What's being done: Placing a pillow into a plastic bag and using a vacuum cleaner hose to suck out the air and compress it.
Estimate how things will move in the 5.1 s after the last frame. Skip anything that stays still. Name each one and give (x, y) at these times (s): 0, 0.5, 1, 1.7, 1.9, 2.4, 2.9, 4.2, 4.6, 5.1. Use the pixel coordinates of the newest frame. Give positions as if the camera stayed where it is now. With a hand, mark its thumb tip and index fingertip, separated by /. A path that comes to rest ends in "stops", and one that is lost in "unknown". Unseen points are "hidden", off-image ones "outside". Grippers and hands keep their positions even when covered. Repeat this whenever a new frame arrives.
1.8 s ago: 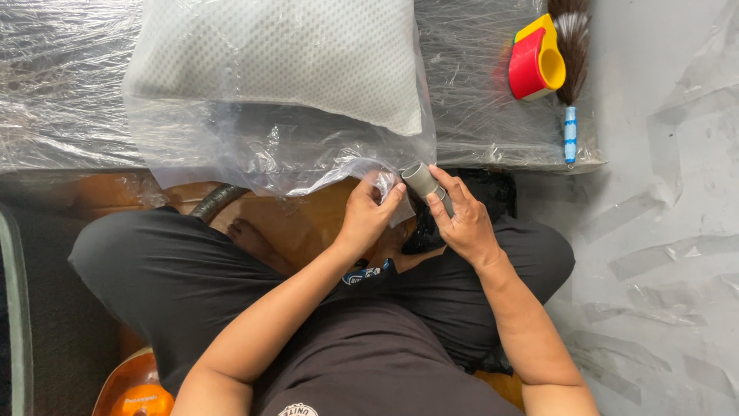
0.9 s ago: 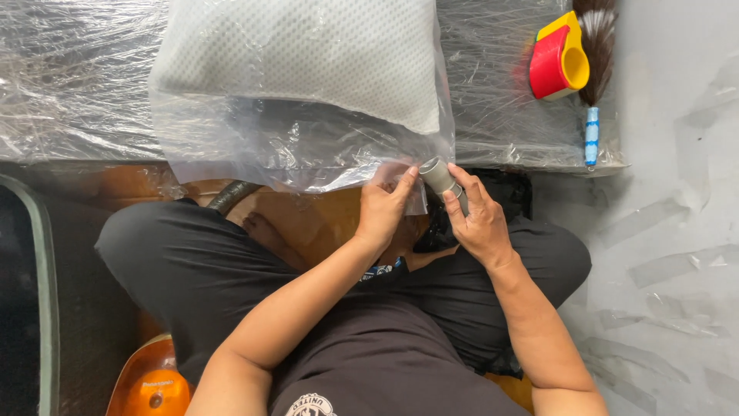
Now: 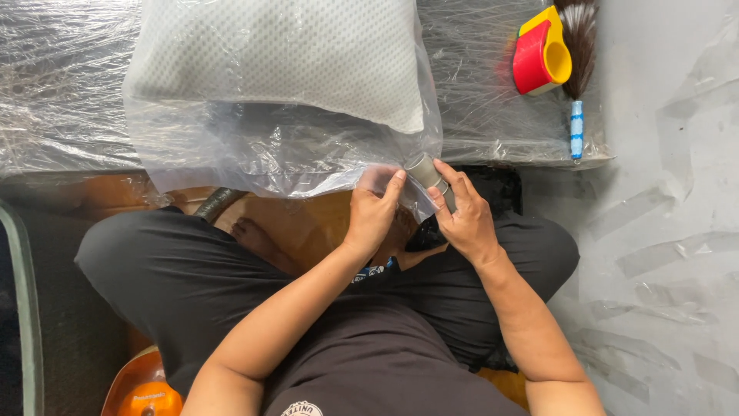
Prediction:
clear plastic bag with white pillow: (279, 81) (279, 81) (276, 81) (277, 82) (277, 81) (279, 75) (293, 56) (307, 29) (310, 29) (304, 26)
gray vacuum hose with nozzle: (428, 177) (430, 175) (431, 175) (428, 173) (428, 171) (427, 156) (422, 139) (416, 141) stops
left hand: (407, 173)/(404, 175) (408, 174)/(406, 176) (410, 174)/(406, 177) (413, 173)/(409, 174) (411, 173)/(408, 175) (412, 174)/(409, 175) (411, 170)/(410, 172) (384, 190)/(433, 214) (404, 189)/(431, 213) (391, 179)/(429, 199)
right hand: (430, 191)/(434, 161) (428, 190)/(436, 160) (433, 188)/(436, 160) (428, 184)/(431, 154) (429, 181)/(431, 152) (430, 169)/(443, 150) (423, 147)/(435, 138) (426, 147)/(429, 158) (443, 131)/(430, 148) (426, 139)/(423, 154)

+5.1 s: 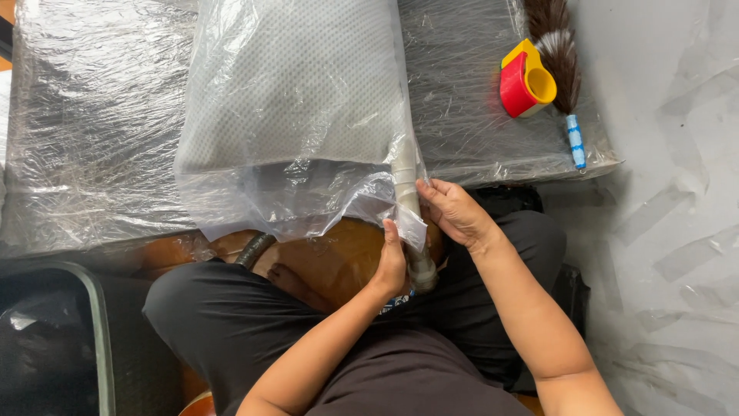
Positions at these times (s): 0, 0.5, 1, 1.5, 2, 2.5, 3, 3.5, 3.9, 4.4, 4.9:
clear plastic bag with white pillow: (298, 102) (295, 105) (286, 101) (291, 96) (286, 84) (283, 78) (273, 72) (266, 143) (299, 138) (273, 151) (268, 102)
gray vacuum hose with nozzle: (405, 178) (399, 178) (396, 177) (397, 174) (391, 173) (397, 174) (397, 170) (408, 203) (431, 174) (404, 189) (377, 172)
left hand: (389, 217)/(431, 232) (398, 199)/(426, 222) (393, 202)/(427, 232) (397, 200)/(423, 231) (414, 209)/(414, 221) (212, 206)/(244, 189) (205, 239)/(224, 217) outside outside outside (138, 391)/(132, 407)
right hand: (415, 178)/(415, 191) (412, 191)/(420, 201) (410, 142)/(390, 189) (385, 184)/(378, 189) (381, 183)/(385, 193) (386, 187)/(388, 190) (389, 184)/(398, 190) (381, 166)/(394, 172) (425, 137)/(418, 138) (383, 150)/(387, 155) (369, 186)/(378, 188)

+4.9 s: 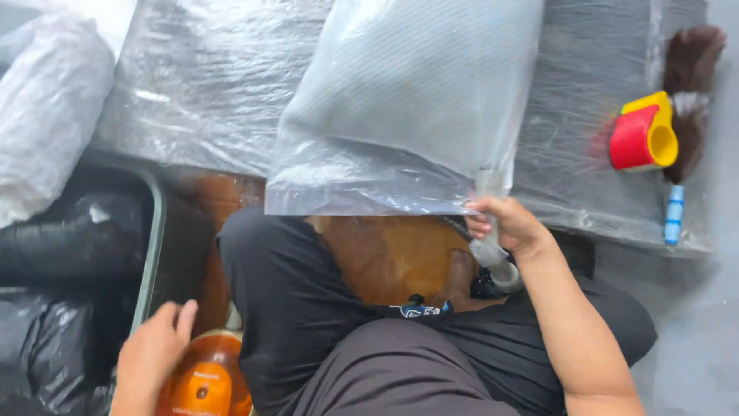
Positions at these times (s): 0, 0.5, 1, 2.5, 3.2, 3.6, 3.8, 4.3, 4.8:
clear plastic bag with white pillow: (410, 92) (463, 73) (455, 63) (451, 49) (456, 47) (455, 48) (455, 48) (453, 52) (448, 67)
gray vacuum hose with nozzle: (488, 196) (509, 195) (493, 197) stops
left hand: (192, 313)/(180, 323) (386, 94)/(341, 90) (483, 31)/outside (474, 32)/outside (473, 33)/outside (473, 35)/outside (474, 35)/outside (471, 38)/outside (465, 45)/(438, 4)
right hand: (475, 207)/(484, 213) (489, 206)/(500, 209) (478, 206)/(485, 212) stops

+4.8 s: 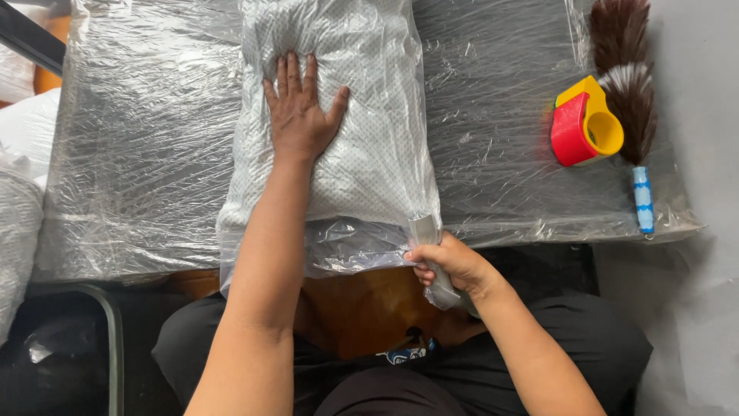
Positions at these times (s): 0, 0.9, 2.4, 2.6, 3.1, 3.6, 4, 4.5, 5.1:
left hand: (347, 91)/(308, 56) (347, 88)/(309, 54) (347, 91)/(310, 58) (348, 91)/(309, 58) (347, 91)/(310, 59) (347, 92)/(310, 60) (346, 92)/(310, 60) (346, 93)/(309, 61) (308, 93)/(268, 69)

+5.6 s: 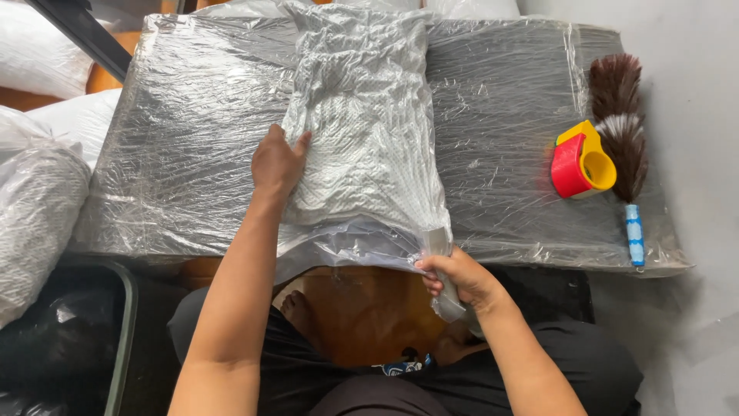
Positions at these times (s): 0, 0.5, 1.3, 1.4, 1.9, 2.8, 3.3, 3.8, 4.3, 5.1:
clear plastic bag with white pillow: (358, 136) (362, 135) (365, 141) (364, 138) (361, 140) (362, 139) (359, 134) (358, 161) (361, 165) (363, 156)
gray vacuum hose with nozzle: (438, 250) (439, 254) (436, 273) (435, 269) (436, 272) (438, 281) (430, 267) stops
left hand: (309, 134)/(284, 138) (370, 92)/(338, 61) (410, 58)/(380, 46) (407, 56)/(378, 48) (418, 55)/(404, 42) (362, 22)/(336, 18) (343, 38)/(319, 19) (422, 145)/(402, 104) stops
right hand: (418, 264)/(428, 268) (423, 269)/(430, 272) (420, 285)/(414, 277) (419, 284)/(414, 276) (420, 288)/(413, 281) (421, 295)/(415, 278) (415, 283)/(415, 280) (415, 284)/(418, 281) (415, 275)/(422, 282) (415, 281)/(414, 282)

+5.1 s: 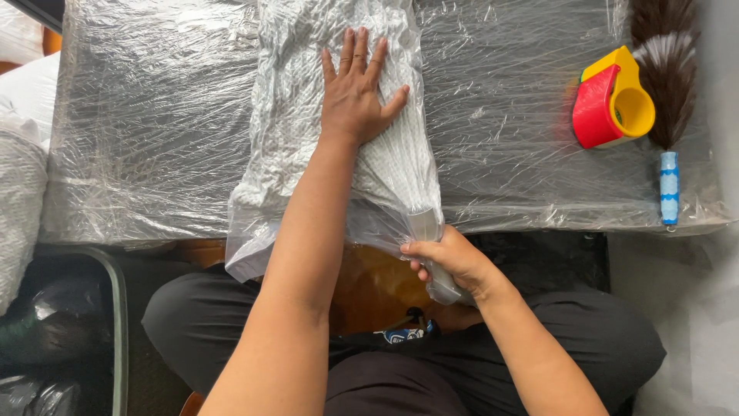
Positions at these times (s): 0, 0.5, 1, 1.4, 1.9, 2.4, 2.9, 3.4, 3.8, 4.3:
clear plastic bag with white pillow: (338, 113) (338, 116) (338, 115) (338, 115) (339, 116) (335, 110) (331, 107) (325, 121) (336, 124) (336, 120)
left hand: (404, 86)/(380, 37) (404, 86)/(380, 39) (404, 87)/(380, 39) (404, 86)/(381, 40) (407, 82)/(380, 38) (349, 40)/(299, 8) (397, 47)/(373, 6) (405, 48)/(369, 1) (400, 117)/(365, 68) (401, 111)/(365, 61)

